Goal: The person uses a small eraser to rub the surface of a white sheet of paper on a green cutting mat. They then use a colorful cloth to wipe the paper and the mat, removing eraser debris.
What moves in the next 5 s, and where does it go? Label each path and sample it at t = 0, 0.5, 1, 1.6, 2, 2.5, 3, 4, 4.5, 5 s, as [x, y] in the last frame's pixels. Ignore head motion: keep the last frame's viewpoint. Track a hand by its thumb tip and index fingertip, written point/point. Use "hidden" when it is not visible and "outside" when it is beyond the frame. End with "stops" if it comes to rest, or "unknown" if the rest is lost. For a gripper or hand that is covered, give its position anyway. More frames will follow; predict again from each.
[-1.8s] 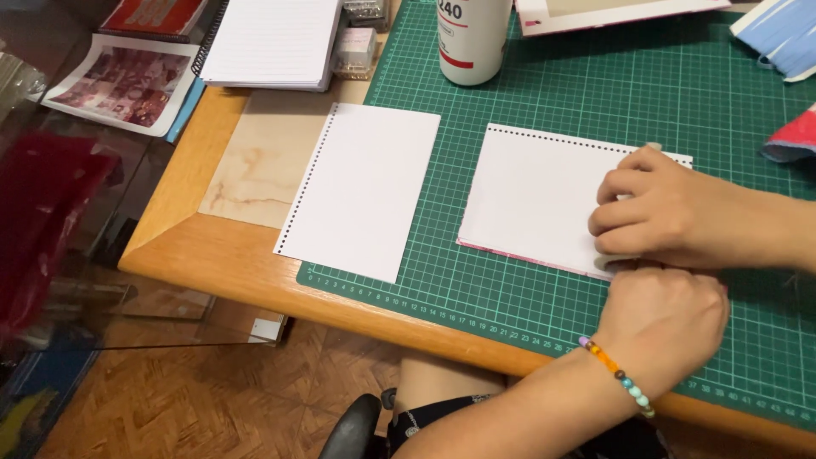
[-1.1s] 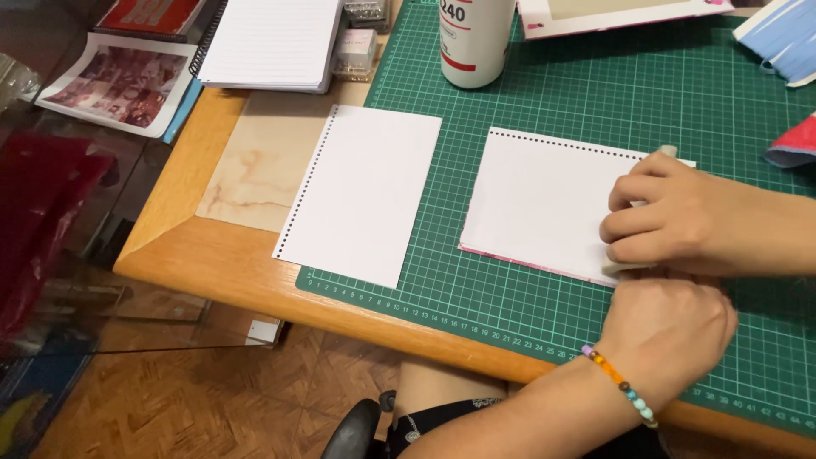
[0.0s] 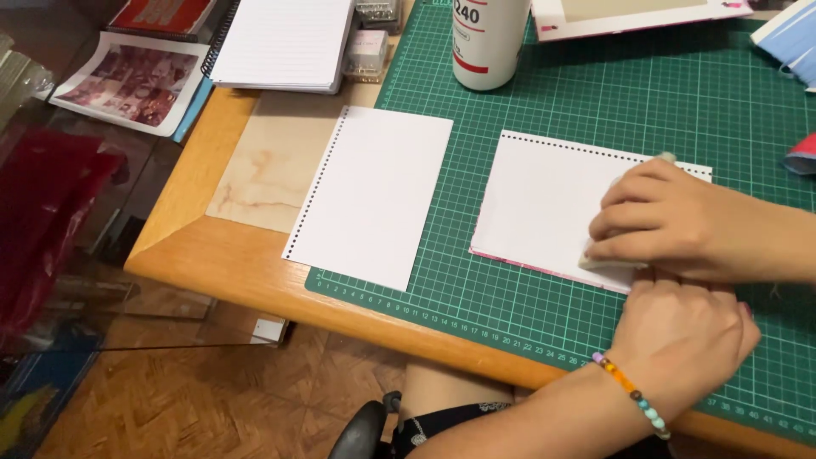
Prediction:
beige rectangular eraser pad: [629, 213] [608, 205] [590, 201] [558, 203] [535, 190] [562, 193] [511, 189] [511, 182] [565, 189] [533, 179]
left hand: [743, 304]/[707, 314] [742, 303]/[707, 297] [743, 304]/[714, 294] [735, 309]/[706, 285] [740, 305]/[705, 250] [742, 302]/[708, 249] [746, 315]/[707, 242] [747, 312]/[706, 241] [743, 301]/[710, 286] [737, 303]/[701, 239]
right hand: [621, 259]/[589, 255] [586, 245]/[580, 250] [568, 243]/[573, 248] [539, 247]/[548, 248] [509, 228]/[524, 229] [551, 231]/[532, 236] [497, 222]/[522, 232] [487, 215]/[503, 227] [580, 220]/[540, 215] [542, 200]/[509, 206]

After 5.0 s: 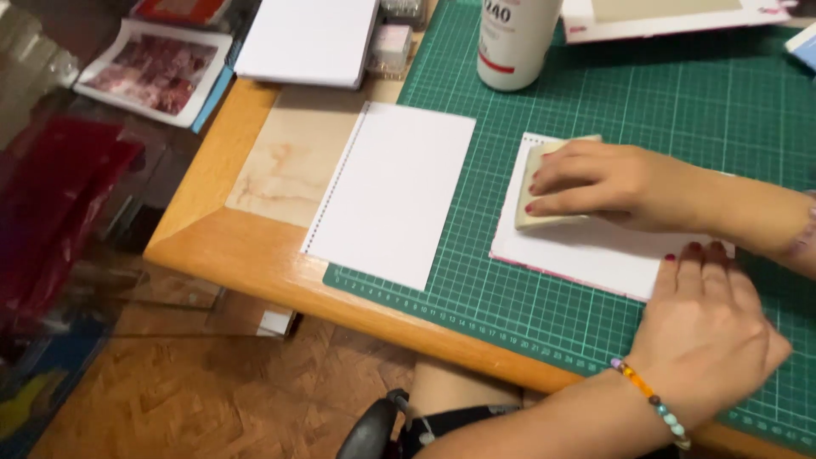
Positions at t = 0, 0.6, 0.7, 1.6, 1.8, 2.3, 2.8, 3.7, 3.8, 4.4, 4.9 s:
beige rectangular eraser pad: [558, 184] [562, 174] [559, 173] [605, 178] [552, 181] [567, 203] [547, 210] [544, 207] [555, 205] [534, 211] [558, 213]
left hand: [765, 322]/[728, 254] [780, 332]/[740, 257] [775, 330]/[737, 263] [774, 327]/[731, 261] [776, 328]/[736, 292] [770, 329]/[742, 327] [766, 325]/[743, 318] [770, 332]/[744, 332] [772, 335]/[739, 331] [769, 336]/[749, 346] [771, 332]/[747, 332]
right hand: [567, 206]/[532, 210] [542, 189]/[540, 196] [549, 183]/[538, 196] [595, 202]/[591, 200] [533, 202]/[544, 203] [537, 227]/[551, 230] [532, 227]/[531, 234] [529, 226]/[522, 235] [538, 227]/[536, 233] [513, 227]/[516, 237] [542, 236]/[536, 240]

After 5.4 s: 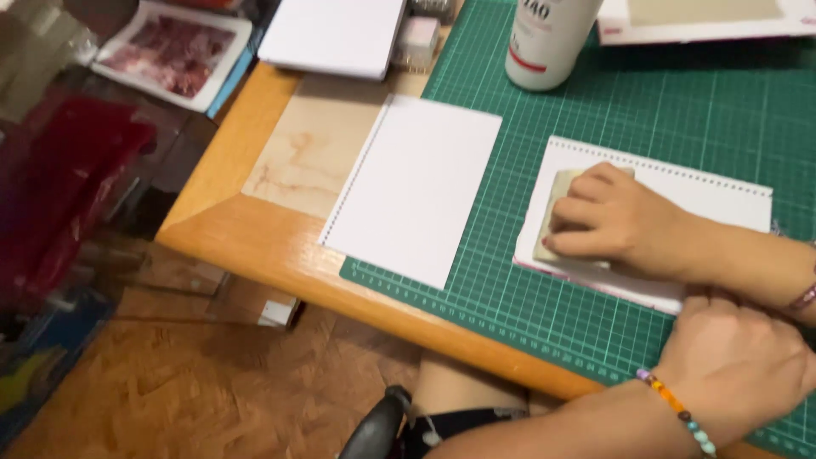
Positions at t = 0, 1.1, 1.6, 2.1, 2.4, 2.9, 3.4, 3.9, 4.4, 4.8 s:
beige rectangular eraser pad: [579, 217] [743, 122] [753, 219] [664, 133] [642, 122] [637, 119] [622, 195] [589, 226] [606, 225] [573, 218]
left hand: [797, 347]/[770, 347] [768, 293]/[798, 273] [662, 209]/[654, 141] [582, 70]/outside [567, 81]/[587, 22] [566, 27]/[646, 34] [564, 190]/[592, 148] [565, 208]/[591, 160] [564, 207]/[590, 160] [552, 200]/[579, 162]
right hand: [560, 243]/[558, 243] [765, 109]/[770, 92] [791, 208]/[769, 179] [649, 130]/[672, 91] [633, 117]/[646, 85] [620, 124]/[622, 85] [604, 215]/[572, 220] [577, 237]/[543, 245] [591, 252]/[571, 264] [555, 244]/[532, 249]

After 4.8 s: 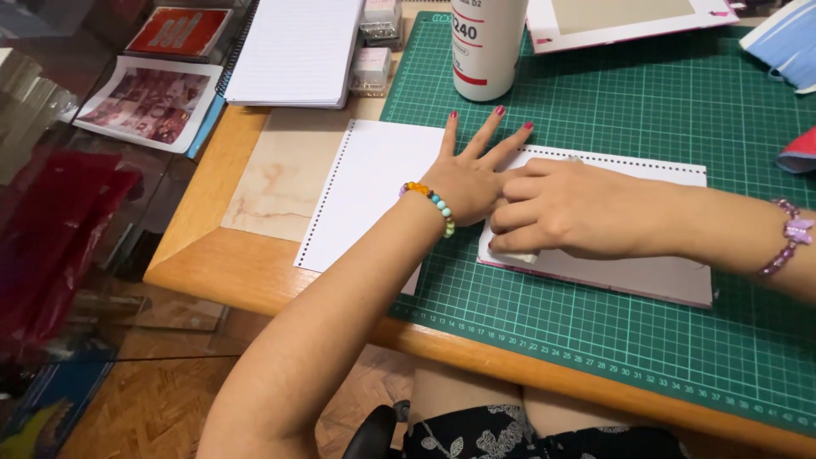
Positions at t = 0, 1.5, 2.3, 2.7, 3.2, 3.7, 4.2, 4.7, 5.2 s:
beige rectangular eraser pad: [532, 217] [529, 215] [584, 226] [598, 222] [626, 221] [670, 230] [660, 237] [675, 236] [686, 238]
right hand: [518, 243]/[499, 249] [513, 236]/[497, 247] [573, 258]/[552, 263] [589, 249]/[574, 259] [617, 250]/[597, 262] [670, 268]/[630, 277] [646, 279]/[615, 278] [679, 273]/[637, 278] [678, 275]/[640, 281]

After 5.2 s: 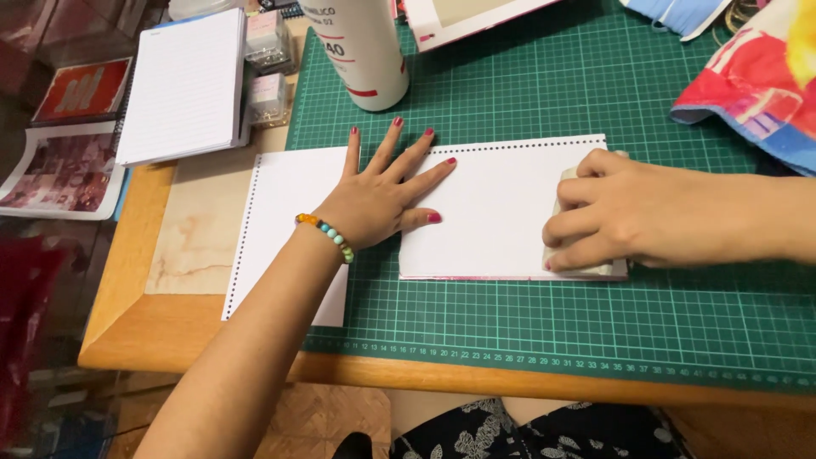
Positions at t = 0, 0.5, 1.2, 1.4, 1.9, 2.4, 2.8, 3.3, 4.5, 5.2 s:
beige rectangular eraser pad: [587, 217] [635, 219] [660, 218] [662, 215] [617, 199] [632, 138] [618, 143] [598, 108] [620, 236] [578, 144]
left hand: [437, 216]/[452, 161] [437, 217]/[453, 161] [435, 217]/[452, 162] [441, 216]/[460, 162] [482, 174]/[487, 136] [551, 202]/[557, 151] [593, 166]/[568, 167] [595, 120]/[584, 139] [552, 219]/[549, 154] [574, 257]/[526, 225]
right hand: [585, 256]/[554, 267] [648, 246]/[599, 272] [678, 232]/[628, 265] [673, 242]/[627, 270] [633, 215]/[586, 233] [613, 137]/[593, 121] [591, 120]/[569, 106] [608, 146]/[575, 57] [650, 238]/[604, 238] [569, 155]/[572, 140]

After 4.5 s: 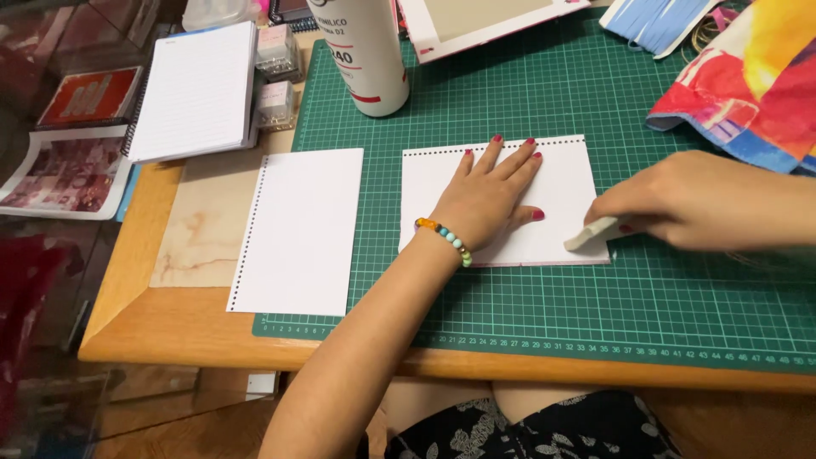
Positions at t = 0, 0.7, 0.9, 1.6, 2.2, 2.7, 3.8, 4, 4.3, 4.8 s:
beige rectangular eraser pad: [604, 227] [565, 144] [525, 141] [505, 126] [464, 130] [445, 134] [522, 108] [501, 90] [546, 81] [564, 65]
left hand: [542, 214]/[539, 155] [563, 243]/[519, 218] [564, 247]/[518, 216] [569, 250]/[521, 218] [570, 257]/[522, 207] [569, 259]/[522, 205] [517, 98]/[505, 98] [489, 95]/[474, 107] [455, 85]/[479, 87] [512, 103]/[516, 122]
right hand: [631, 228]/[590, 229] [556, 154]/[560, 142] [516, 154]/[514, 131] [481, 143]/[495, 121] [439, 145]/[451, 115] [421, 146]/[442, 118] [529, 96]/[510, 83] [508, 136]/[504, 48] [562, 114]/[536, 72] [612, 121]/[602, 73]

